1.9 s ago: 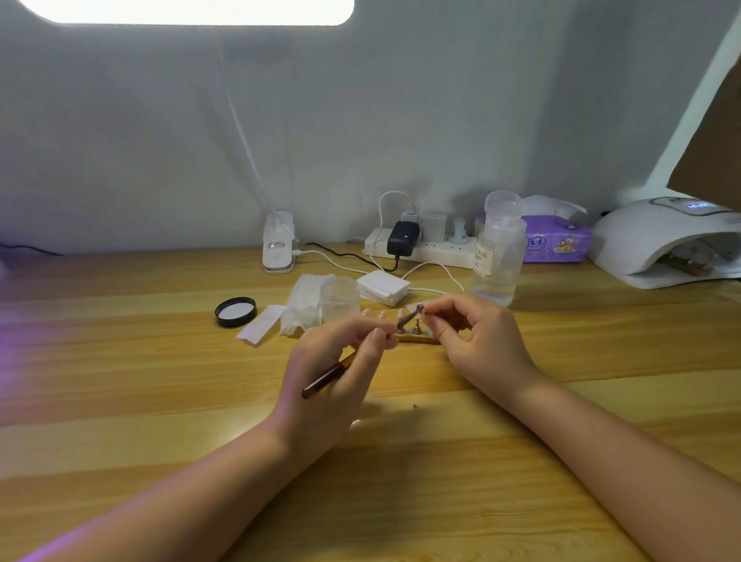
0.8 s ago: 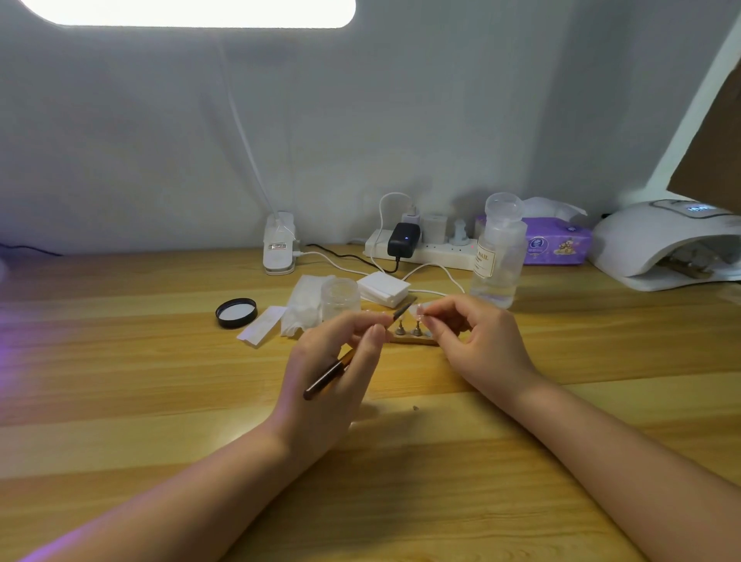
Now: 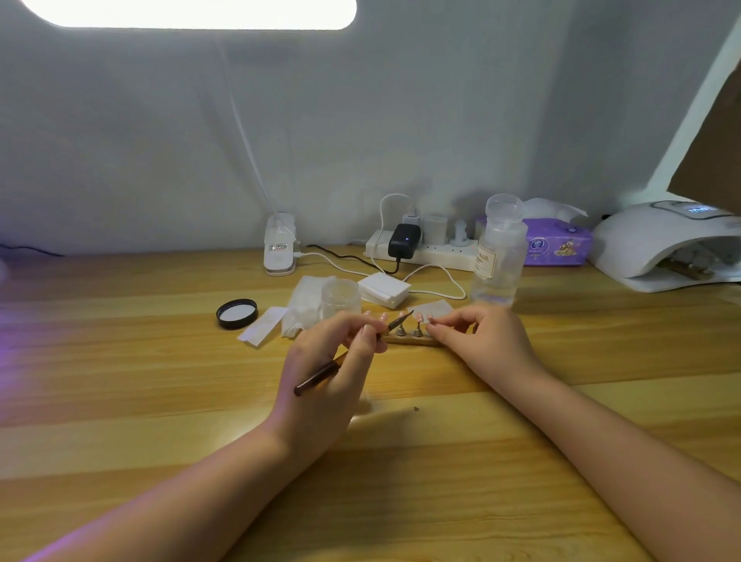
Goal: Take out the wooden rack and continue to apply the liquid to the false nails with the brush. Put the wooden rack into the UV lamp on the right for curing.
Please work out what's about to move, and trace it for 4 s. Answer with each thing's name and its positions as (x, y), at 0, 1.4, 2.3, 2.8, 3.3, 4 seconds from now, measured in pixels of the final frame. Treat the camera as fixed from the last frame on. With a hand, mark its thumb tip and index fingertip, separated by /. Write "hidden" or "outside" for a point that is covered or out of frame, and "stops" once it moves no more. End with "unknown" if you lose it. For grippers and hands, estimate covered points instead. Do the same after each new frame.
brown-handled nail brush: (353, 352) (449, 317) (582, 324) (578, 324) stops
wooden false-nail rack: (405, 340) (704, 288) (708, 281) (698, 273) (688, 266) (688, 266)
left hand: (371, 327)/(391, 324) (475, 294)/(493, 297) (604, 306)/(616, 302) unknown
right hand: (426, 324)/(428, 322) (733, 302)/outside (722, 290)/outside unknown

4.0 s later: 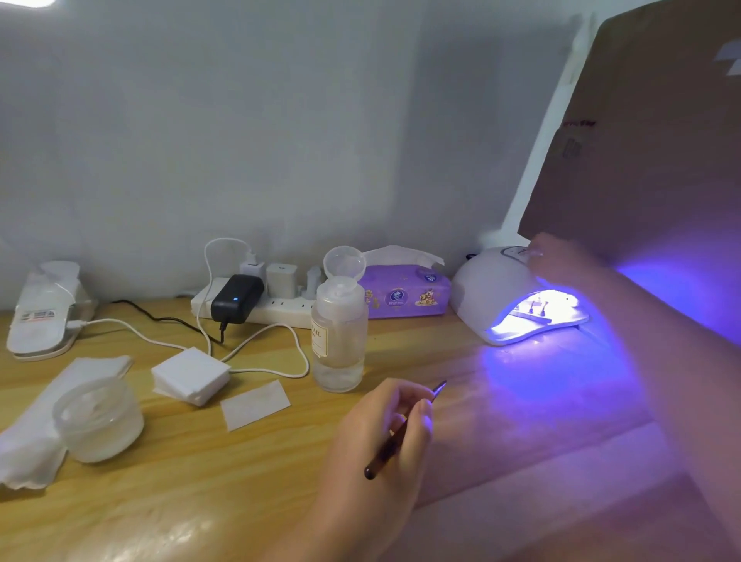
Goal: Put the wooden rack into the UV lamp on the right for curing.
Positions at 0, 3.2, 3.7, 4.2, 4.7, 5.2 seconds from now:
brown-handled nail brush: (405, 429) hidden (402, 420) (398, 424) (400, 420) (394, 403)
wooden false-nail rack: (533, 317) hidden hidden (539, 325) (548, 326) (557, 338)

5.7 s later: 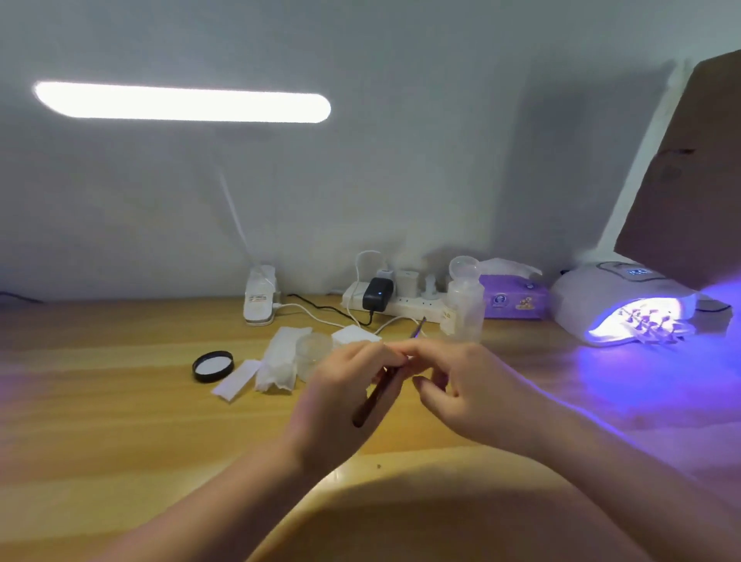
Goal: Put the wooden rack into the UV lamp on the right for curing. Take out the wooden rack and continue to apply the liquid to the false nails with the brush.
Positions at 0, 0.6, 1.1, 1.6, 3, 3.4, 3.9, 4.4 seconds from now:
brown-handled nail brush: (390, 372) (202, 321) (88, 376) (96, 369) (135, 369) (338, 363) (404, 352) (369, 363)
wooden false-nail rack: hidden hidden hidden hidden outside (109, 315) (344, 386) (341, 402)
false nail on small metal stand: hidden hidden hidden hidden hidden (58, 332) (312, 388) (309, 398)
left hand: (403, 367)/(399, 363) (42, 360)/(55, 357) outside outside outside (75, 356)/(66, 344) (314, 402)/(315, 395) (306, 406)/(283, 386)
right hand: (416, 380)/(378, 351) (215, 342)/(201, 299) (99, 405)/(82, 354) (99, 400)/(80, 348) (152, 384)/(125, 347) (361, 373)/(331, 347) (421, 361)/(397, 333) (395, 369)/(365, 343)

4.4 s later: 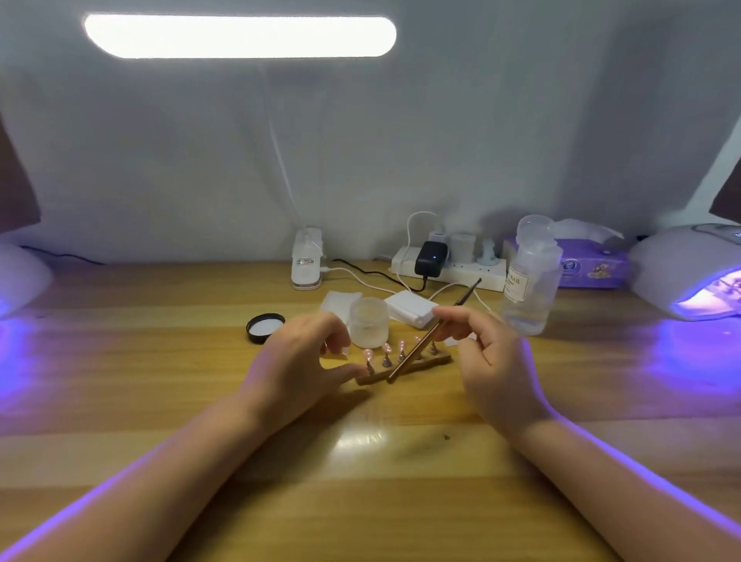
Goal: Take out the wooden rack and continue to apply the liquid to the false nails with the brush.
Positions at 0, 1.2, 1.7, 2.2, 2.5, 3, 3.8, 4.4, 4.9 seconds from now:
brown-handled nail brush: (435, 329) (332, 322) (302, 262) (356, 273) (355, 276) (348, 272) (346, 273) (325, 255) (323, 263)
left hand: (366, 371)/(343, 349) (347, 319)/(352, 299) (323, 251)/(329, 266) (363, 254)/(357, 273) (367, 259)/(362, 275) (356, 253)/(352, 270) (351, 254)/(353, 276) (317, 239)/(334, 252) (317, 257)/(328, 260)
right hand: (464, 337)/(431, 307) (432, 358)/(445, 292) (436, 354)/(440, 302) (434, 354)/(437, 305) (433, 354)/(436, 307) (434, 353)/(436, 309) (433, 353)/(436, 307) (429, 353)/(432, 335) (440, 352)/(441, 336)

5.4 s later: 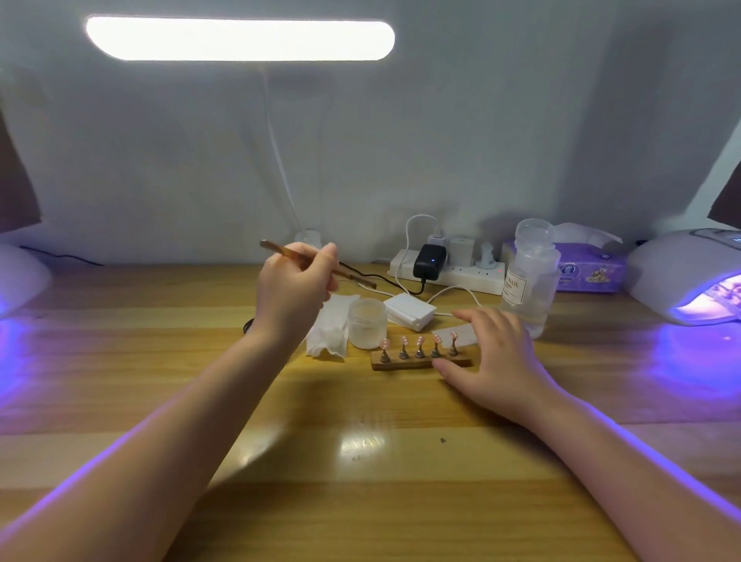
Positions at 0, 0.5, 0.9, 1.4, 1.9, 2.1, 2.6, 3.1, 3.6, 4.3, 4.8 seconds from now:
brown-handled nail brush: (318, 264) (320, 278) (323, 281) (324, 273) (337, 271) (351, 305) (355, 314) (353, 317) (343, 302) (357, 369) (358, 372)
wooden false-nail rack: (420, 362) (419, 361) (420, 361) (424, 360) (420, 361) (420, 361) (434, 364) (435, 365) (427, 360) stops
false nail on small metal stand: (384, 351) (384, 350) (384, 350) (388, 349) (390, 349) (390, 349) (403, 354) (407, 361) (417, 354) (420, 337) (421, 338)
left hand: (328, 246)/(335, 267) (328, 262)/(335, 280) (330, 265)/(336, 283) (323, 260)/(334, 272) (348, 253)/(356, 268) (355, 283)/(368, 301) (351, 295)/(369, 306) (348, 303)/(367, 308) (368, 289)/(369, 291) (384, 349)/(387, 352) (384, 354)/(390, 351)
right hand: (433, 355)/(449, 302) (447, 355)/(454, 308) (446, 355)/(453, 307) (451, 352)/(453, 304) (424, 349)/(441, 364) (411, 361)/(417, 365) (408, 355)/(414, 362) (403, 356)/(404, 355) (416, 356)/(411, 355) (416, 344)/(414, 340) (418, 344)/(414, 340)

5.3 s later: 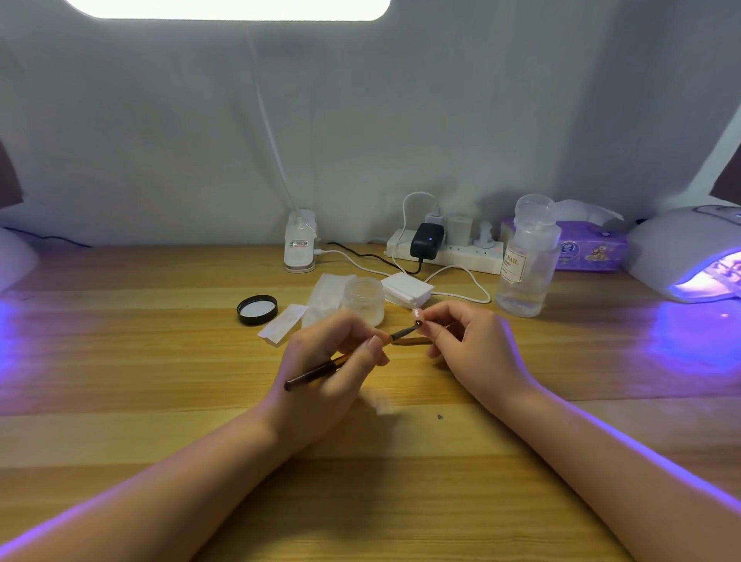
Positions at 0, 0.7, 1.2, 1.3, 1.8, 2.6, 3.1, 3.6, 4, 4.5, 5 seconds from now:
brown-handled nail brush: (353, 356) (349, 348) (345, 339) (348, 342) (353, 347) (355, 355) (357, 354) (356, 346) (343, 346) (352, 350) (343, 340)
left hand: (382, 339)/(388, 342) (371, 326)/(385, 330) (372, 320)/(380, 317) (374, 322)/(382, 316) (383, 332)/(388, 320) (381, 340)/(393, 331) (385, 340)/(394, 329) (382, 331)/(391, 322) (367, 325)/(382, 324) (376, 329)/(391, 329) (362, 318)/(376, 319)

